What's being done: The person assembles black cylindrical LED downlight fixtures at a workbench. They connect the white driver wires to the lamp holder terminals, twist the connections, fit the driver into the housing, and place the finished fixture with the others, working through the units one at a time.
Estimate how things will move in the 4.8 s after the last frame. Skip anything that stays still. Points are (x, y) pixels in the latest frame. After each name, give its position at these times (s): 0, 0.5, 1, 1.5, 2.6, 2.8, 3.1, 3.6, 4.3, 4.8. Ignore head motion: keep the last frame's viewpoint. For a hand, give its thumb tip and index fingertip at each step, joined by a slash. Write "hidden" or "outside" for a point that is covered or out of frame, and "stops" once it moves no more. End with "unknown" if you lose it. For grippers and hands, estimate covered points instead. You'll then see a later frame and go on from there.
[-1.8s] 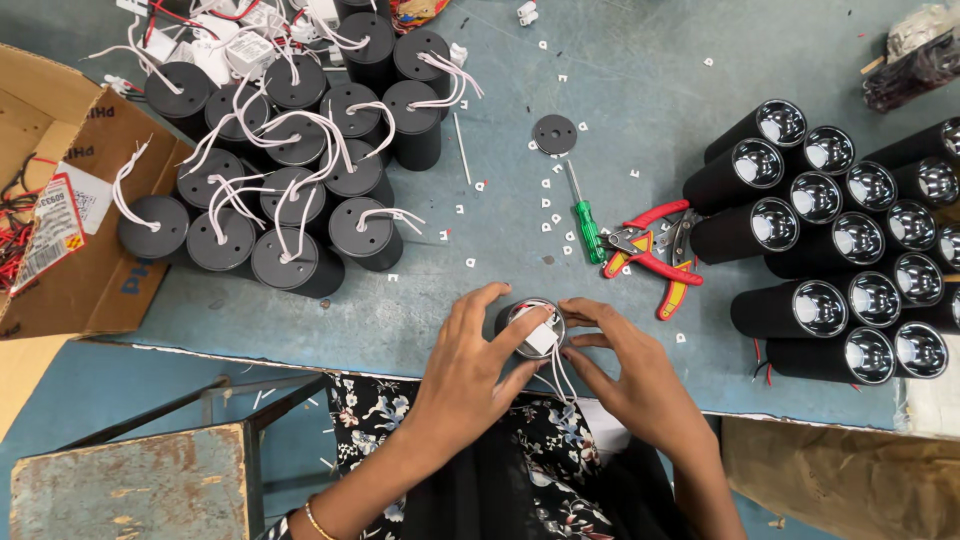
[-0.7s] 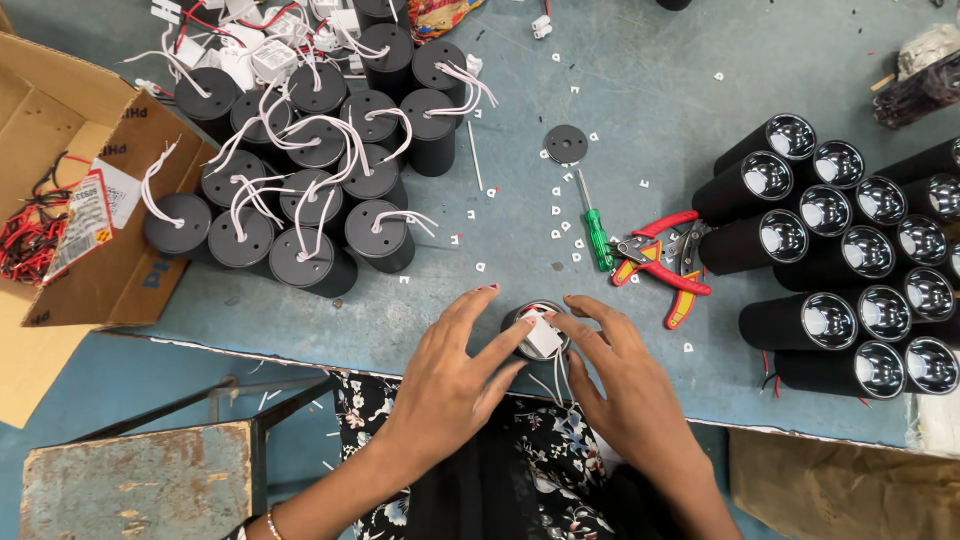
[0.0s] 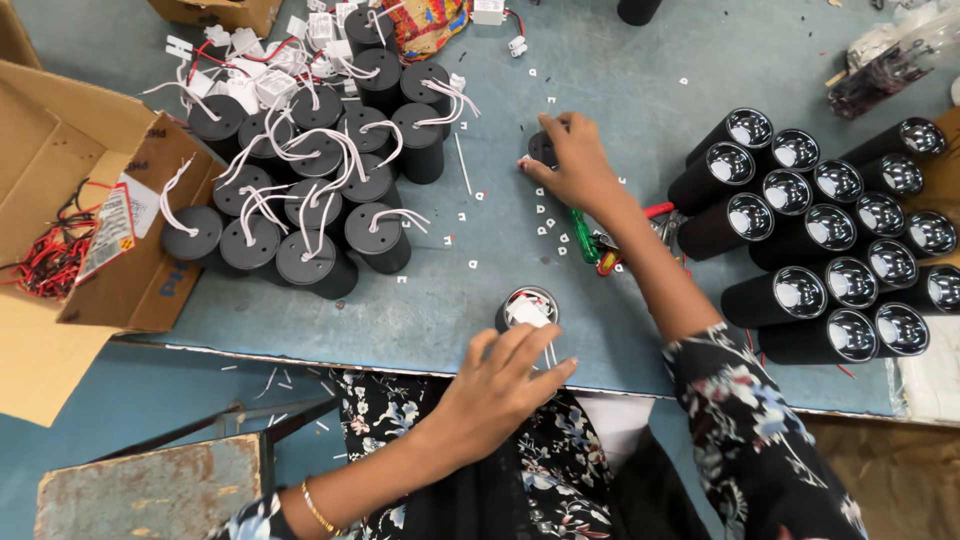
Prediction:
round black end cap with holes: (545, 150) (582, 156) (685, 273) (668, 312) (690, 381) (693, 380) (698, 379) (696, 378) (677, 342) (673, 329)
left hand: (533, 390)/(564, 364) (540, 414)/(533, 402) (600, 377)/(599, 379) (581, 384)/(587, 386) (630, 353)/(649, 339) (634, 356)/(645, 343) (640, 351)/(641, 341) (640, 346)/(652, 331) (647, 344)/(644, 332) (639, 341)/(638, 329)
right hand: (514, 162)/(534, 106) (551, 155)/(556, 124) (725, 258)/(685, 245) (707, 296)/(668, 284) (724, 353)/(663, 343) (732, 351)/(664, 342) (737, 350)/(665, 339) (734, 358)/(664, 339) (713, 330)/(661, 309) (708, 323)/(666, 294)

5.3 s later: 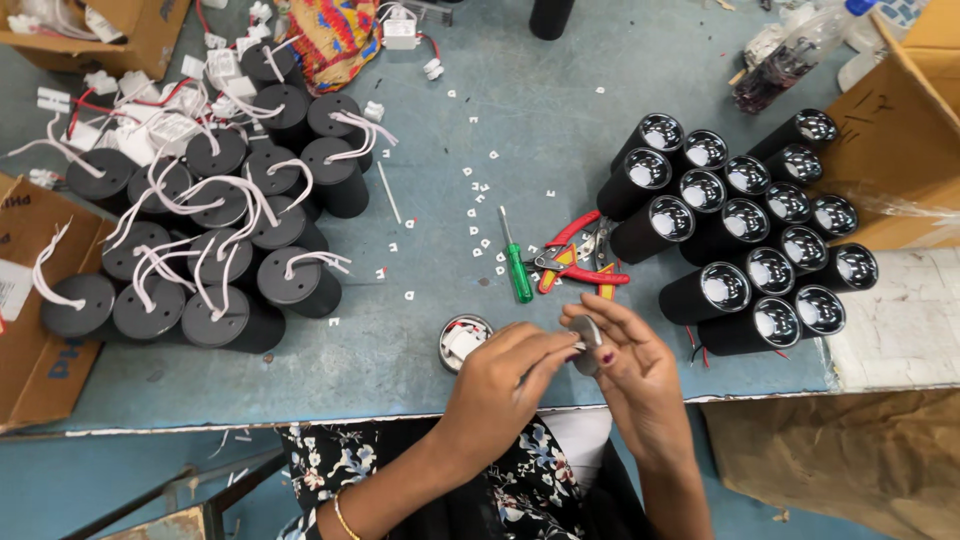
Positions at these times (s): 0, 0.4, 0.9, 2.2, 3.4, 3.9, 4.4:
black cylindrical lamp housing with white driver and wires: (465, 342) (465, 342) hidden (443, 345) (468, 341) (461, 342) (474, 342)
round black end cap with holes: (586, 343) (549, 333) (525, 341) (444, 345) (427, 337) (444, 333) (466, 339)
left hand: (566, 361)/(570, 338) (560, 360)/(563, 317) (555, 342)/(549, 330) (456, 375)/(453, 305) (444, 382)/(493, 341) (436, 382)/(495, 331) (451, 384)/(493, 343)
right hand: (601, 346)/(589, 296) (537, 361)/(636, 257) (520, 383)/(550, 283) (458, 378)/(424, 324) (437, 366)/(424, 318) (449, 363)/(449, 309) (481, 367)/(453, 321)

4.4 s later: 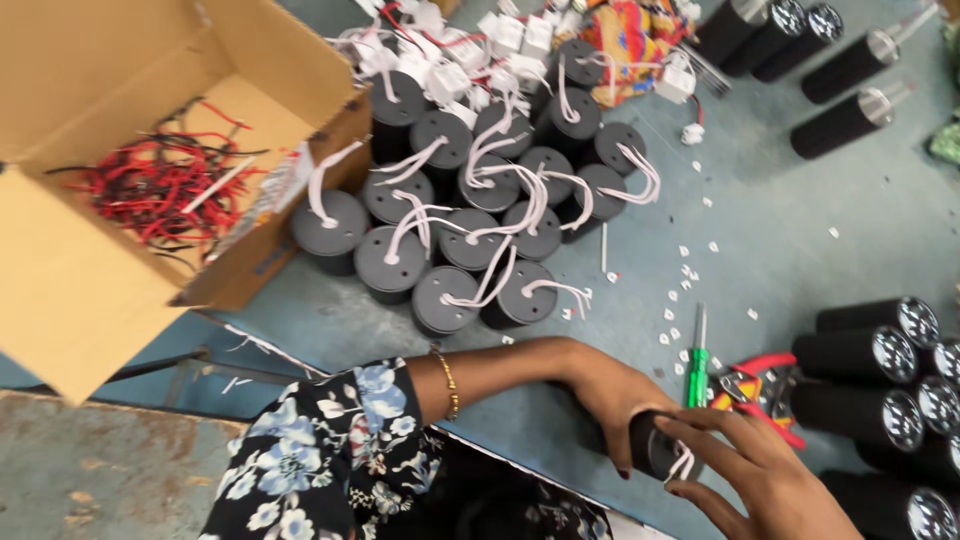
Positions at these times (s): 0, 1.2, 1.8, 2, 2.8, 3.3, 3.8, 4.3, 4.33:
round black end cap with holes: (670, 449) (676, 447) (694, 453) (703, 455) (708, 452) (687, 452) (688, 443) (677, 441) (678, 443)
left hand: (618, 478)/(671, 455) (620, 482)/(680, 459) (634, 479)/(694, 452) (633, 475)/(691, 452) (628, 474)/(679, 447) (629, 471)/(698, 454) (629, 472)/(689, 452) (623, 469)/(703, 447) (623, 469)/(703, 446)
right hand: (675, 487)/(664, 423) (658, 474)/(686, 411) (677, 487)/(709, 431) (677, 481)/(719, 426) (704, 501)/(698, 424) (680, 509)/(680, 429) (686, 490)/(681, 417) (681, 495)/(676, 417) (684, 498)/(675, 418)

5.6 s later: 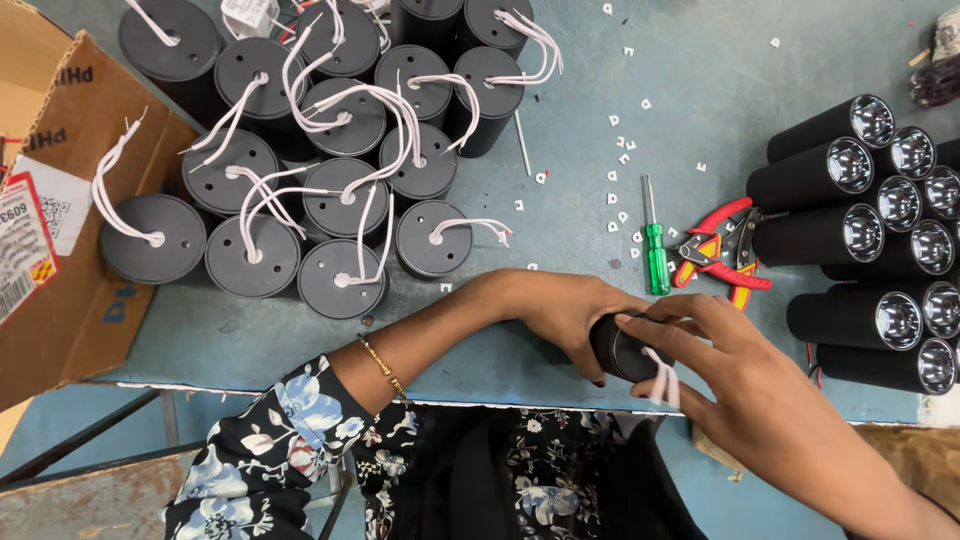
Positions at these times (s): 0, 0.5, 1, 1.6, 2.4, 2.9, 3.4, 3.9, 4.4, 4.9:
left hand: (589, 386)/(666, 330) (593, 387)/(652, 338) (587, 385)/(658, 335) (587, 385)/(660, 334) (586, 386)/(661, 330) (586, 385)/(662, 332) (583, 384)/(659, 337) (585, 385)/(661, 333) (579, 376)/(641, 345) (576, 374)/(646, 346)
right hand: (644, 398)/(620, 321) (620, 375)/(639, 307) (658, 399)/(626, 325) (646, 396)/(627, 323) (643, 395)/(624, 323) (653, 398)/(622, 325) (634, 391)/(627, 322) (642, 394)/(624, 322) (643, 395)/(618, 327) (625, 381)/(650, 322)

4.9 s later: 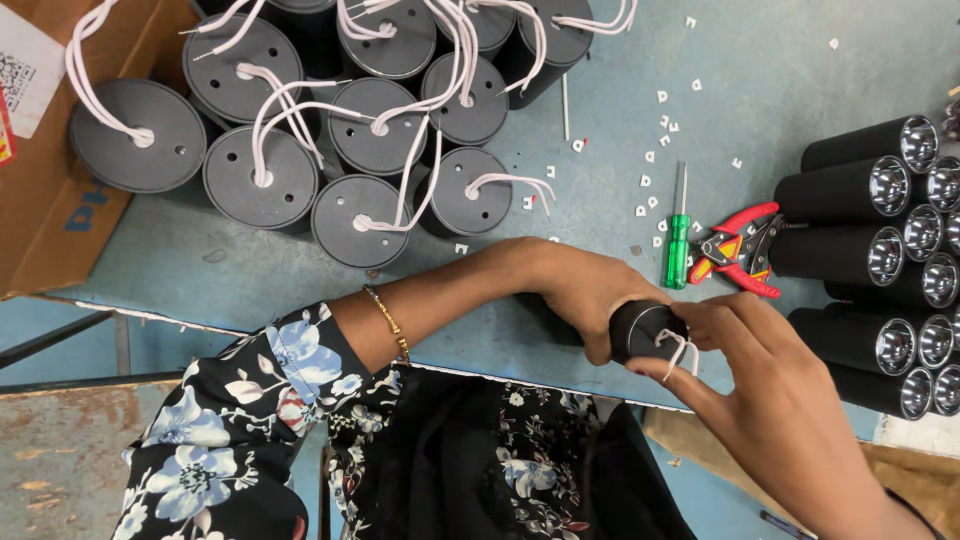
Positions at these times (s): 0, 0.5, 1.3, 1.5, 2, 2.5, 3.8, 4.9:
right hand: (648, 374)/(683, 317) (658, 379)/(682, 322) (663, 394)/(651, 320) (659, 389)/(650, 313) (643, 370)/(673, 307) (659, 391)/(655, 308) (655, 380)/(680, 319) (664, 397)/(649, 309)

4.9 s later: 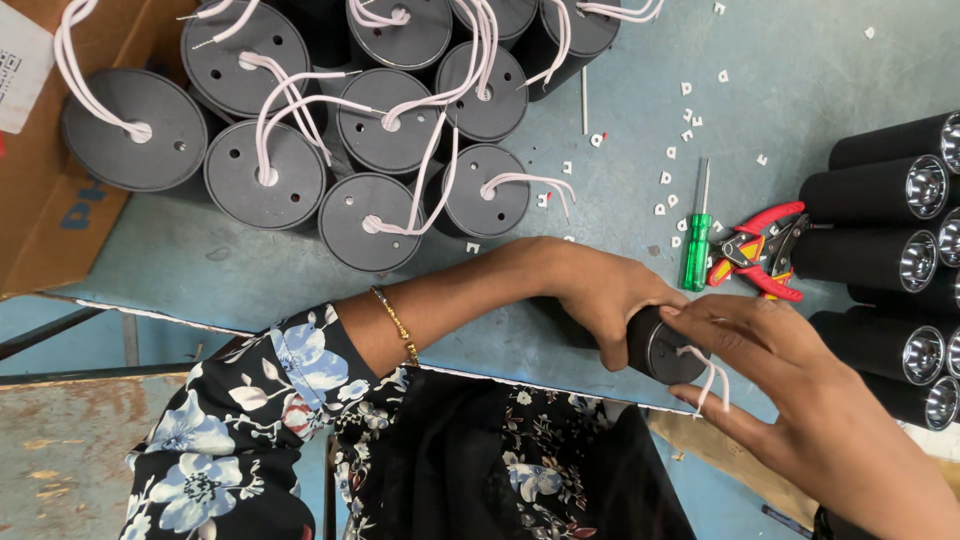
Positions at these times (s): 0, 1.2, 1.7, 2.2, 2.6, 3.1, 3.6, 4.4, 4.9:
black cylindrical lamp housing with white driver and wires: (641, 337) (640, 337) (650, 334) (664, 336) (646, 339) (667, 346) (658, 338) (733, 421) (694, 387)
round black end cap with holes: (677, 349) (677, 347) (682, 348) (707, 350) (726, 370) (723, 378) (662, 334) (730, 398) (698, 372)
left hand: (605, 365)/(685, 338) (606, 366)/(700, 343) (610, 368)/(688, 338) (632, 376)/(689, 344) (621, 378)/(672, 351) (634, 385)/(679, 354) (679, 364)/(717, 304) (740, 477)/(766, 401) (743, 451)/(758, 382)
right hand: (685, 410)/(673, 318) (679, 391)/(704, 322) (707, 406)/(698, 315) (684, 387)/(748, 347) (696, 412)/(725, 347) (709, 421)/(740, 350) (646, 319)/(678, 299) (675, 395)/(735, 346) (632, 372)/(681, 316)

